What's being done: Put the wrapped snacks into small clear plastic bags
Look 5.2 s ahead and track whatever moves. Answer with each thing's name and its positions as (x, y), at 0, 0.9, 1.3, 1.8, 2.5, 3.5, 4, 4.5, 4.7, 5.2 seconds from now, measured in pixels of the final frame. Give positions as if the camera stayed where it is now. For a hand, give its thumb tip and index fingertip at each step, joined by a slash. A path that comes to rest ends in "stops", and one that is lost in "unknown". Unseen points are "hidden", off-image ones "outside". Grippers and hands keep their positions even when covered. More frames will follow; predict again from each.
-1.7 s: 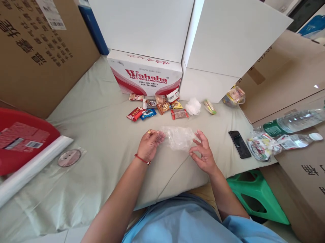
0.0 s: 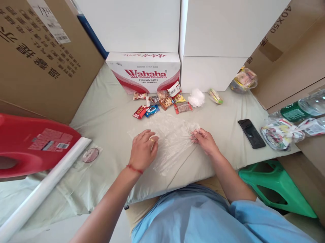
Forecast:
blue snack packet: (152, 111) (152, 111) (152, 111) (149, 110) (171, 139) (170, 138) (168, 142) stops
red snack packet: (141, 112) (141, 112) (141, 112) (141, 112) (141, 112) (141, 112) (141, 112) (151, 111) (174, 122) (170, 133)
left hand: (155, 142)/(157, 139) (158, 145)/(158, 135) (154, 141)/(152, 131) (157, 143)/(153, 131) (157, 143)/(152, 131) (158, 143)/(150, 129) stops
right hand: (193, 132)/(193, 135) (186, 137)/(185, 125) (198, 122)/(197, 121) (159, 109)/(155, 109) (177, 144)/(174, 139) (175, 139)/(173, 132) (159, 122)/(156, 120) (151, 112)/(151, 112) (170, 121)/(168, 123) (169, 137)/(169, 131)

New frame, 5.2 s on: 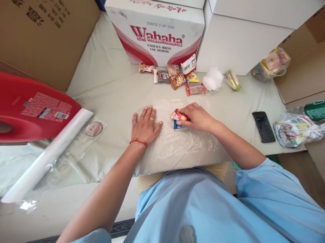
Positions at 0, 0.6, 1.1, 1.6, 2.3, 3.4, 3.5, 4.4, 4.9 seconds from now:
clear plastic film sheet: (182, 132) (182, 132) (182, 132) (182, 132) (182, 132) (181, 127) (182, 130) (178, 120) (182, 118)
blue snack packet: (178, 125) (178, 125) (178, 125) (181, 125) (190, 116) (176, 124) stops
red snack packet: (179, 116) (180, 121) (184, 124) (185, 122) (195, 114) (184, 122) stops
left hand: (160, 121)/(155, 108) (161, 121)/(155, 109) (161, 121)/(156, 109) (161, 121)/(155, 110) (157, 120)/(150, 106) (150, 138)/(158, 131) (147, 138)/(155, 129) (164, 142)/(164, 133) (159, 137)/(162, 136)
right hand: (179, 120)/(178, 114) (184, 125)/(178, 118) (185, 133)/(178, 118) (188, 125)/(180, 117) (195, 119)/(191, 108) (202, 149)/(198, 145) (204, 141)/(199, 136) (187, 129)/(183, 117) (207, 137)/(202, 136)

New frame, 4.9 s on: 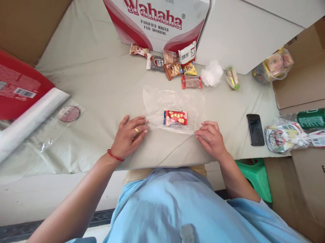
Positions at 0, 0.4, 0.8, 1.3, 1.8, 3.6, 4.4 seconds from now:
clear plastic film sheet: (174, 113) (169, 111) (166, 110) (174, 108) (174, 111) (166, 112) (164, 117)
red snack packet: (177, 117) (177, 117) (177, 117) (177, 115) (177, 116) (167, 115) (170, 117)
left hand: (145, 130)/(149, 129) (135, 118)/(135, 116) (170, 138)/(180, 130) (172, 121)/(176, 114) (172, 122)/(177, 114) (155, 110)/(155, 108) (150, 113)/(148, 110)
right hand: (197, 135)/(193, 134) (194, 111)/(193, 112) (191, 112)/(191, 115) (182, 94)/(181, 87) (175, 99)/(175, 99) (177, 122)/(164, 113) (174, 128)/(165, 116)

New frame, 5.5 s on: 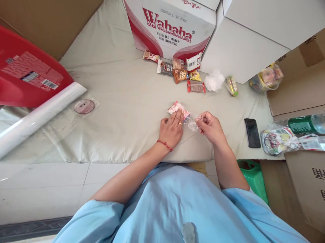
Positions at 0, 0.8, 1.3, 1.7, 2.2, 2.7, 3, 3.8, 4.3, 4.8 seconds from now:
clear plastic film sheet: (183, 115) (172, 117) (195, 119) (207, 114) (226, 83) stops
blue snack packet: (185, 119) (191, 119) (196, 119) (207, 114) (226, 83) stops
clear plastic film sheet: (214, 80) (214, 80) (214, 80) (214, 80) (214, 80) (214, 80) (227, 67) (181, 99) (188, 102) (179, 103)
left hand: (178, 127)/(183, 112) (163, 122)/(169, 124) (183, 118)/(182, 111) (197, 115)/(198, 112) (190, 111)/(191, 114) (188, 111)/(190, 113) (187, 105)/(187, 109) (170, 88)/(166, 97) (183, 105)/(180, 97) (166, 89)/(164, 95)
right hand: (194, 118)/(198, 119) (168, 113)/(170, 109) (205, 114)/(202, 112) (215, 113)/(214, 106) (227, 80)/(223, 80) (226, 72)/(225, 70) (230, 69)/(229, 73) (196, 96)/(196, 98) (197, 96)/(198, 98) unknown

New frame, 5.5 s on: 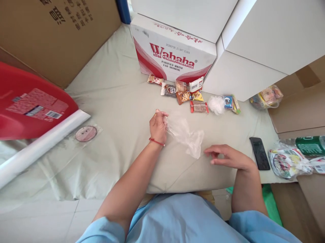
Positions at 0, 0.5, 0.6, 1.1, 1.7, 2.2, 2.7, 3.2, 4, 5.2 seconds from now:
clear plastic film sheet: (184, 133) (182, 138) (183, 137) (197, 137) (192, 131) (180, 139) (176, 141) (182, 139) (169, 147) (169, 147)
dark brown and white snack packet: (169, 90) (169, 90) (169, 90) (169, 90) (169, 90) (169, 90) (169, 90) (169, 90) (169, 90) (169, 140)
left hand: (157, 106)/(166, 116) (150, 105)/(168, 114) (147, 103)/(167, 112) (162, 116)/(169, 130) (174, 138)/(166, 140) (165, 138)/(163, 144) (151, 144)/(146, 142) (170, 137)/(170, 132) (165, 147)/(165, 132) (160, 143)/(162, 129)
right hand: (210, 155)/(206, 150) (181, 132)/(183, 132) (196, 127)/(197, 129) (217, 139)/(216, 140) (218, 139)/(218, 139) (195, 154)/(190, 151) (205, 164)/(199, 162) (176, 168)/(169, 165) (194, 111)/(189, 111) (167, 149)/(165, 132)

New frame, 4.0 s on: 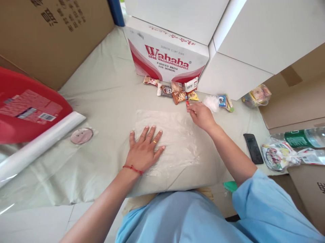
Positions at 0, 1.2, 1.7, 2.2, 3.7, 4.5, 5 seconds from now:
dark brown and white snack packet: (165, 90) (166, 139) (181, 135) (164, 138) (163, 143) (163, 143) (168, 136)
brown snack bar with red ends: (189, 105) (189, 105) (189, 105) (189, 105) (166, 134) (202, 109) (197, 112)
left hand: (163, 146)/(163, 132) (158, 143)/(159, 129) (152, 149)/(147, 134) stops
right hand: (189, 110)/(185, 111) (164, 148)/(162, 132) (181, 140)/(179, 131) (165, 143)/(164, 133) (169, 143)/(165, 133) (199, 115)/(199, 105) (173, 142)/(167, 134)

